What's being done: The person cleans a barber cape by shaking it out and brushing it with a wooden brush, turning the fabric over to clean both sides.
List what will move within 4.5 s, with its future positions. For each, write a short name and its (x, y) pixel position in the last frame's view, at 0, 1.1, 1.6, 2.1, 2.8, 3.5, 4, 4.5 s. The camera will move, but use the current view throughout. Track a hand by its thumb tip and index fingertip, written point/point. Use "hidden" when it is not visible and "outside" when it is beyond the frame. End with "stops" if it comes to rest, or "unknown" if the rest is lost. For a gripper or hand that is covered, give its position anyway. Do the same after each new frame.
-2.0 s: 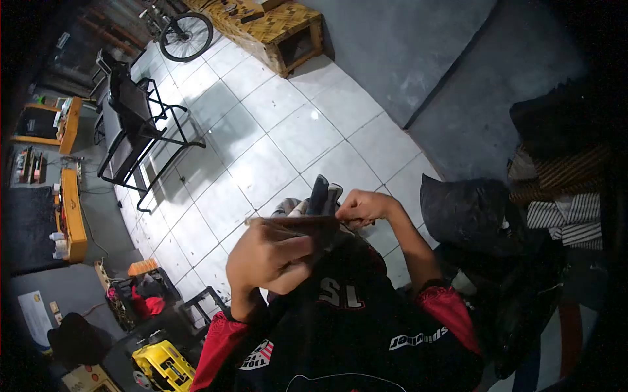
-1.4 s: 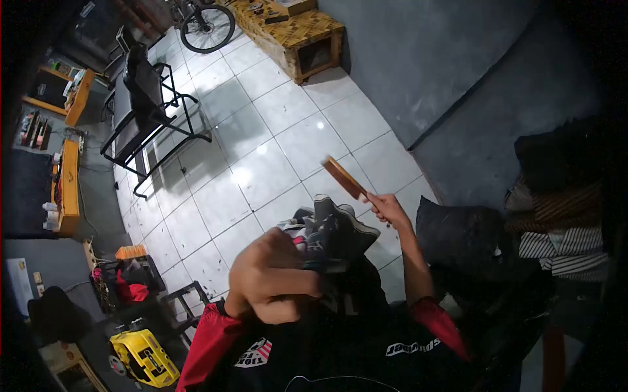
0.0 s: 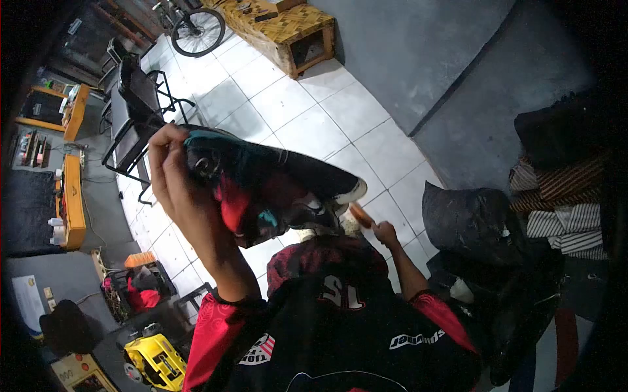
colorful printed barber cape: (270, 186) (316, 126) (255, 142) (301, 147) (239, 136) (294, 179) (296, 198) (288, 217)
wooden hand brush: (362, 217) (343, 142) (363, 224) (327, 162) (375, 218) (344, 150) (354, 168) (348, 178)
left hand: (176, 146)/(188, 136) (270, 105)/(285, 77) (175, 88)/(179, 52) (253, 158)/(268, 142) (143, 149)/(127, 125) (280, 196)/(280, 180) (291, 227)/(291, 225) (249, 196)/(257, 197)
right hand: (370, 221)/(377, 229) (334, 190)/(333, 184) (376, 235)/(383, 234) (345, 172)/(342, 162) (391, 224)/(392, 226) (308, 193)/(316, 195) (314, 206)/(326, 212) (331, 230)/(349, 226)

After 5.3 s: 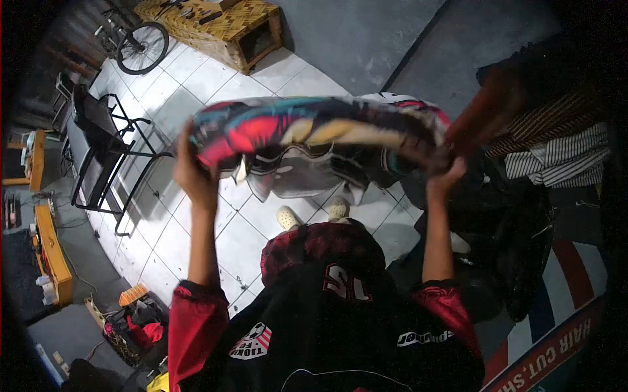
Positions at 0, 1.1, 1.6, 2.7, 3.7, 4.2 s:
colorful printed barber cape: (314, 137) (309, 186) (302, 138) (309, 195) (341, 169) (340, 172)
wooden hand brush: (479, 118) (367, 178) (371, 160) (359, 172) (423, 119) (389, 126)
left hand: (214, 156)/(198, 129) (252, 229)/(250, 221) (254, 209)/(253, 198) (244, 201)/(248, 191) (289, 176)/(282, 152) (329, 185)/(330, 155)
right hand: (427, 149)/(437, 141) (392, 197)/(394, 195) (394, 186)/(396, 183) (379, 212)/(378, 207) (402, 176)/(406, 164) (344, 199)/(370, 162)

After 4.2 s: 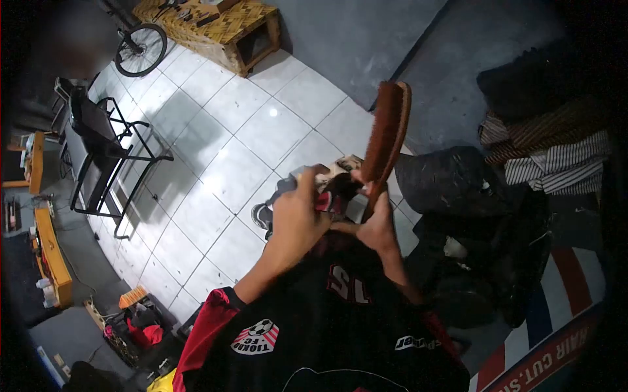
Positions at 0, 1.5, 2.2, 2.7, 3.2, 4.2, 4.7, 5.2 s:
colorful printed barber cape: (334, 191) (345, 202) (341, 198) (325, 197) (323, 225) (322, 198) (311, 211) (293, 197)
wooden hand brush: (385, 142) (461, 141) (385, 137) (349, 162) (304, 185) (353, 183) (324, 182) (342, 197)
left hand: (322, 204)/(323, 175) (283, 231)/(310, 218) (323, 210)/(332, 188) (320, 229)/(338, 204) (308, 220)/(312, 201) (331, 213)/(328, 199) (304, 195)/(298, 189) (260, 187)/(258, 180)
right hand: (337, 218)/(365, 179) (414, 190)/(417, 175) (362, 197)/(377, 196) (346, 217)/(348, 213) (323, 229)/(334, 204) (350, 209)/(355, 198) (330, 209)/(331, 198) (346, 214)/(346, 204)

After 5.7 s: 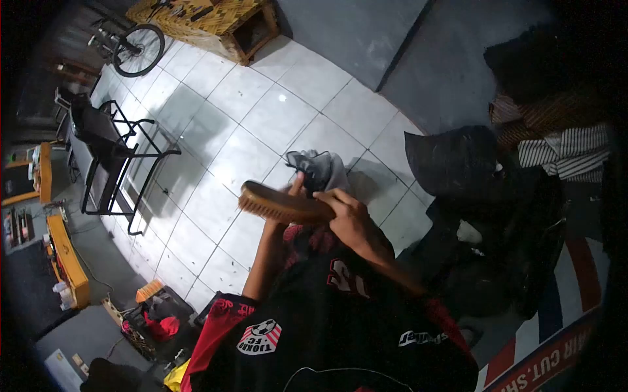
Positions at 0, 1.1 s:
colorful printed barber cape: (320, 174) (339, 188)
wooden hand brush: (285, 205) (370, 158)
left hand: (306, 188)/(300, 180) (308, 184)/(319, 176)
right hand: (329, 211)/(322, 196) (386, 181)/(386, 181)

